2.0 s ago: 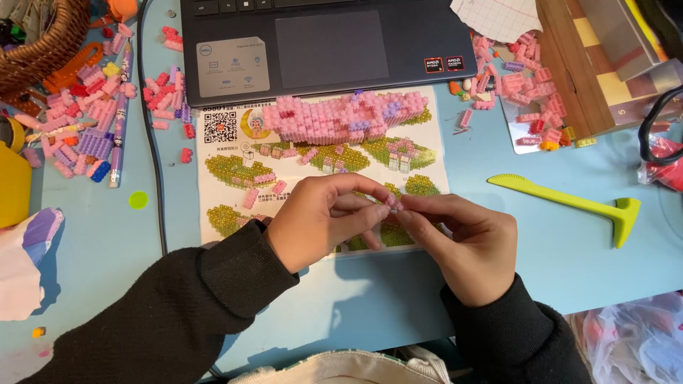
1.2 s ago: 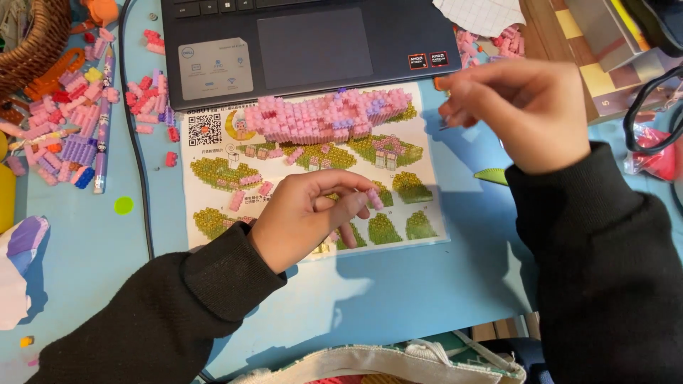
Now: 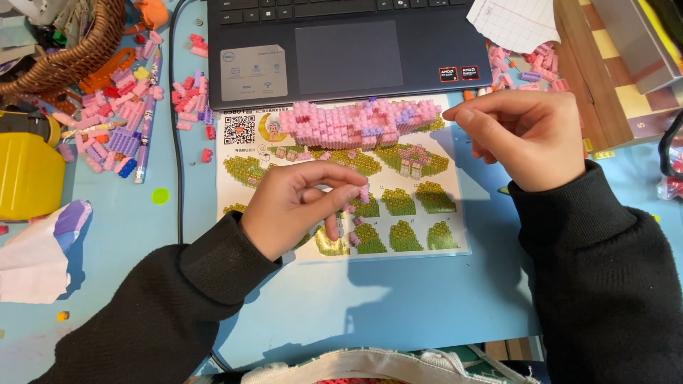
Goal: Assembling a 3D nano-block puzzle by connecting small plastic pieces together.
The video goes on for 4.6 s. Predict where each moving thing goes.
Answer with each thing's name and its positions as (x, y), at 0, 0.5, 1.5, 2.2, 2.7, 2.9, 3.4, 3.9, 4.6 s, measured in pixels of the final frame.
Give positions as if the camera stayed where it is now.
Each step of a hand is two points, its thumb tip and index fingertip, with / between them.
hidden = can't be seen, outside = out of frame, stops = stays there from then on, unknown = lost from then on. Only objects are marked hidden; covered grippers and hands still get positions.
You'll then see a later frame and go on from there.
small pink nano-block cluster: (363, 193) (356, 188) (359, 191) (366, 189) (349, 171) (342, 173) (342, 170) (362, 190) (405, 195)
tiny pink nano-block: hidden hidden hidden hidden (360, 222) (353, 219) (343, 212) (497, 152) (437, 186)
left hand: (352, 193)/(365, 185) (356, 207)/(360, 182) (356, 200)/(365, 184) (356, 199)/(363, 180) (342, 182)/(343, 164) (342, 182)/(335, 172) (347, 184)/(333, 165) (367, 204)/(362, 191) (416, 215)/(412, 199)
right hand: (463, 110)/(452, 119) (451, 120)/(445, 128) (449, 124)/(441, 128) (376, 203)/(375, 218) (375, 203)/(380, 205) (357, 220)/(372, 206) (353, 216)/(352, 212) (497, 156)/(507, 150) (446, 196)/(443, 179)

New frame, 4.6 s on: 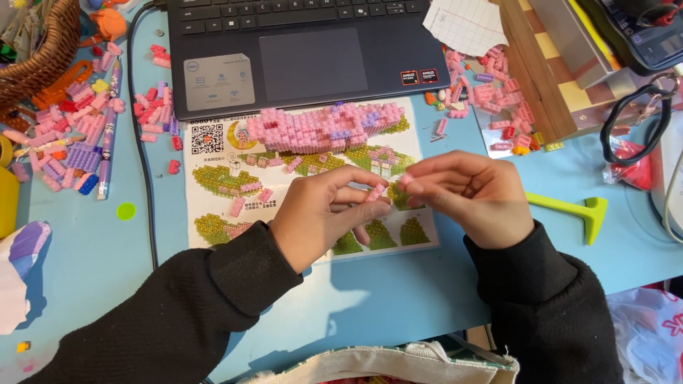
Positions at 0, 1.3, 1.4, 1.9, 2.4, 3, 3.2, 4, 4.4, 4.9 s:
small pink nano-block cluster: (376, 193) (378, 176) (380, 174) (382, 173) (384, 161) (385, 166) (384, 165) (513, 119) (496, 127) (387, 206)
tiny pink and purple nano-block piece: hidden (326, 244) (326, 244) (326, 244) (326, 244) (326, 244) (326, 244) (379, 239) (338, 208) (361, 195)
tiny pink nano-block: (406, 182) (390, 176) (391, 173) (387, 174) (391, 165) (391, 167) (390, 166) hidden hidden hidden
left hand: (386, 211)/(383, 196) (391, 192)/(385, 181) (392, 191)/(386, 180) (376, 174)/(389, 176) (377, 172)/(389, 170) (373, 173)/(389, 168) (372, 172)/(386, 168) (372, 242)/(377, 246) (333, 209)/(339, 220) (350, 197)/(367, 199)
right hand: (414, 192)/(410, 175) (398, 182)/(394, 171) (400, 180)/(395, 169) (395, 182)/(390, 168) (399, 174)/(393, 158) (398, 176)/(393, 162) (397, 177)/(392, 162) (515, 129)/(510, 109) (506, 135)/(503, 110) (394, 212)/(393, 189)

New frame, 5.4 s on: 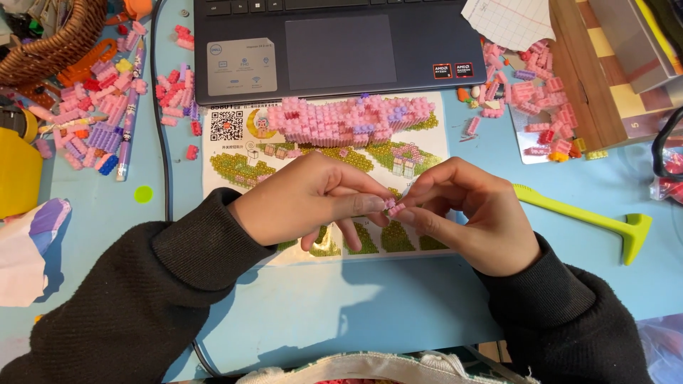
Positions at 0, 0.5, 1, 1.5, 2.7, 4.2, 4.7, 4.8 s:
small pink nano-block cluster: (396, 209) (395, 207) (395, 206) (394, 208) outside outside outside outside
tiny pink and purple nano-block piece: (388, 203) (389, 202) (389, 202) (388, 203) hidden outside outside outside
right hand: (405, 218)/(418, 195) (404, 217)/(416, 196) (404, 216)/(417, 197) (402, 217)/(418, 200) outside outside outside outside

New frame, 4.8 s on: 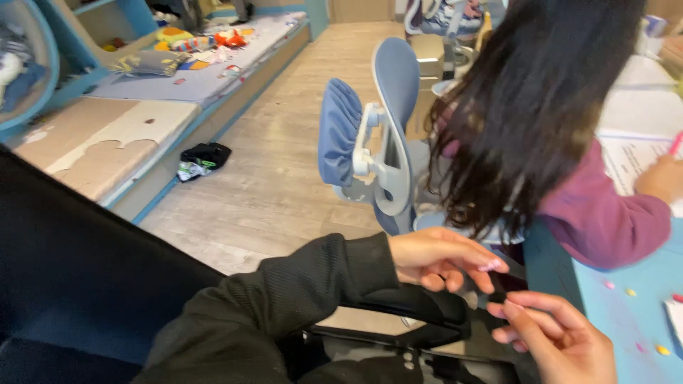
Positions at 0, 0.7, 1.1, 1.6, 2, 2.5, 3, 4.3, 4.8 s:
small pink nano-block cluster: (513, 305) (593, 345) (611, 350) (606, 347) (598, 345) (595, 344) (580, 344) hidden outside
tiny pink and purple nano-block piece: (492, 265) (582, 327) (607, 334) (603, 330) (595, 332) (590, 331) (582, 329) outside outside
left hand: (493, 264)/(506, 270) (569, 320)/(590, 336) (600, 329)/(611, 345) (594, 327)/(604, 339) (586, 326)/(598, 341) (585, 331)/(596, 342) (577, 324)/(584, 337) outside outside
right hand: (509, 306)/(508, 301) (598, 353)/(592, 331) (612, 358)/(611, 337) (611, 357)/(622, 330) (601, 354)/(611, 329) (595, 352)/(611, 344) (587, 357)/(596, 330) unknown

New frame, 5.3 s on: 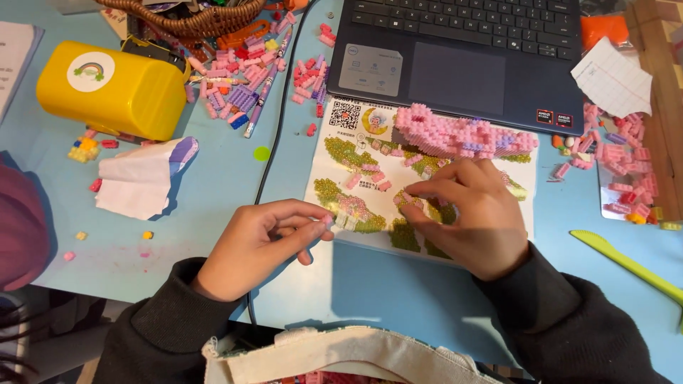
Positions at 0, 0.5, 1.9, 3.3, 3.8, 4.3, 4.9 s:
small pink nano-block cluster: (407, 196) (372, 193) (275, 258) hidden hidden (419, 191) (439, 177)
tiny pink and purple nano-block piece: (327, 219) (325, 224) (260, 260) (163, 323) (203, 276) (410, 192) (433, 174)
left hand: (321, 228)/(330, 222) (320, 233)/(332, 223) (250, 272)/(272, 248) (147, 352)/(172, 308) (192, 301)/(217, 269) (402, 201)/(416, 201) (427, 177)/(432, 184)
right hand: (406, 206)/(412, 191) (371, 196)/(375, 182) (281, 269)/(270, 242) unknown

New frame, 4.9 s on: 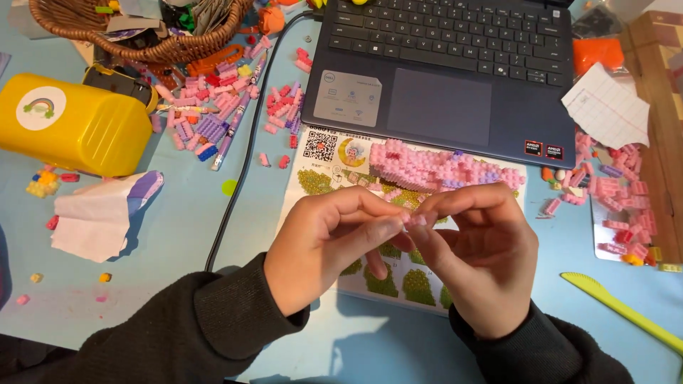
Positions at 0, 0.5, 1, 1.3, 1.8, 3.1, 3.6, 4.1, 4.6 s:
small pink nano-block cluster: (413, 221) (408, 224) (405, 220) (404, 221) (404, 222) (392, 224) (386, 212) (383, 215) (384, 219)
left hand: (397, 223)/(406, 227) (391, 221)/(396, 230) (389, 221)/(400, 224) (387, 223)/(401, 226) (389, 222)/(401, 226) (379, 221)/(394, 224) (373, 212)/(387, 211) (376, 219)/(383, 219) (380, 223)/(383, 227)
right hand: (415, 232)/(442, 216) (416, 233)/(440, 211) (411, 231)/(437, 209) (410, 231)/(434, 210) (409, 232)/(436, 213) (589, 173)/(576, 174) (608, 170)/(588, 169) (589, 174)/(572, 175) (570, 182)/(551, 185)

